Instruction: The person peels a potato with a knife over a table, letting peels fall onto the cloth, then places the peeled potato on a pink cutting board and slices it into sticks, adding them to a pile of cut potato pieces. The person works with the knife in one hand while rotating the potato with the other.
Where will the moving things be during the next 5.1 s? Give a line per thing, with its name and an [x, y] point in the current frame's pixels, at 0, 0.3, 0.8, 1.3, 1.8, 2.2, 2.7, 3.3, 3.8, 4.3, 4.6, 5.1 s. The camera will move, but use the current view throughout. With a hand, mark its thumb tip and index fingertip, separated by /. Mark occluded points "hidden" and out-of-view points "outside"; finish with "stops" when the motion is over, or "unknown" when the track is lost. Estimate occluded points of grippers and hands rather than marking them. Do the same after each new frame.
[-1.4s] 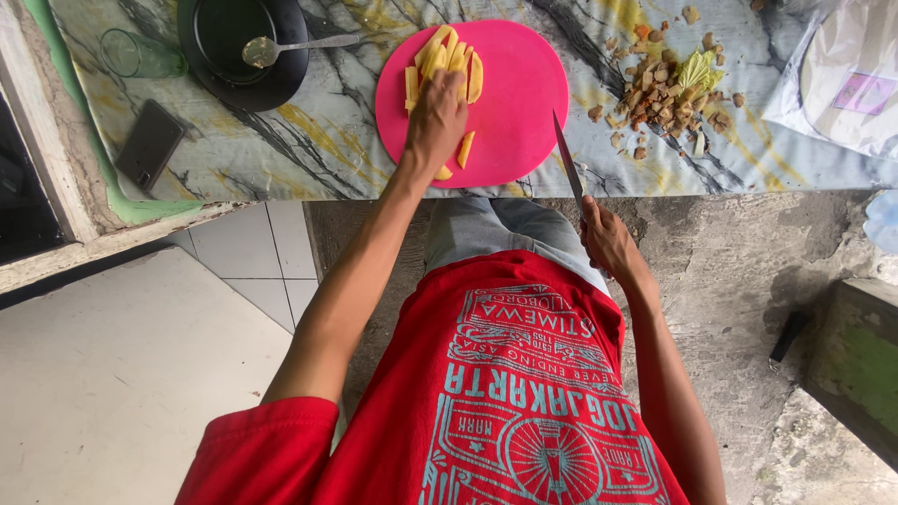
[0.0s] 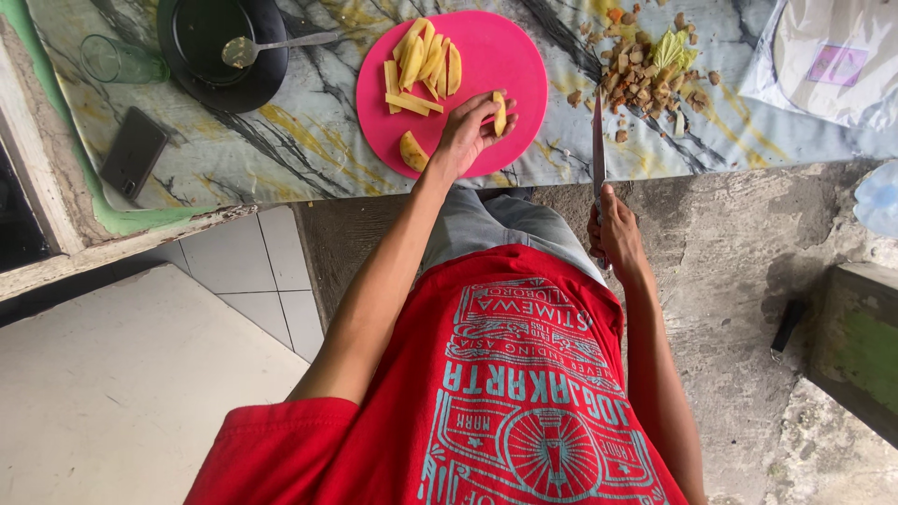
kitchen knife: [599, 171] [582, 160] [570, 145] [570, 142] [564, 149] [562, 159] [548, 159] [536, 155] [512, 158] [510, 161] [510, 142] [509, 133]
small thin potato wedge: [498, 114] [468, 117] [372, 119] [351, 124] [342, 129] stops
large peeled potato chunk: [413, 151] [413, 151] [413, 151] [413, 151] [403, 151] [448, 139] [500, 99] [500, 93] [497, 86] [498, 86] [499, 79] [499, 76]
left hand: [504, 94]/[516, 81] [470, 97]/[479, 84] [375, 100]/[367, 92] [355, 100]/[346, 93] [448, 150]/[409, 119] [471, 142]/[449, 104] [514, 92]/[498, 62] [518, 93]/[511, 59] [511, 97]/[509, 67] [506, 105]/[506, 82] stops
right hand: [607, 177]/[595, 214] [592, 166]/[584, 204] [582, 155]/[576, 193] [580, 149]/[577, 189] [576, 157]/[569, 195] [570, 166]/[565, 204] [547, 158]/[543, 192] [532, 171]/[530, 139] [507, 183]/[513, 153] [503, 165]/[512, 177] [502, 140]/[509, 154] [501, 149]/[509, 121]

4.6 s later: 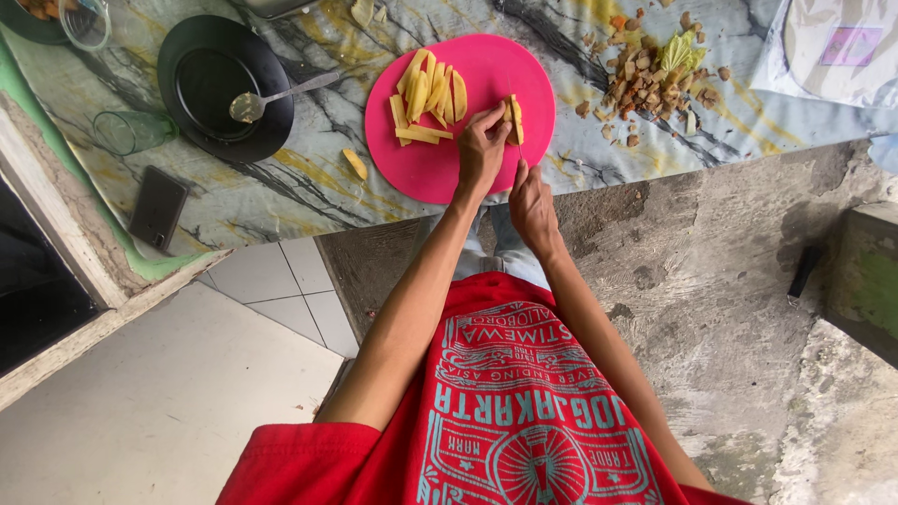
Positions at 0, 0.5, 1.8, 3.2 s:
kitchen knife: [519, 149] [517, 139] [530, 172] [518, 166]
right hand: [512, 149]/[519, 159] [510, 155]/[516, 127] [539, 195]/[537, 213] [509, 181]/[515, 166]

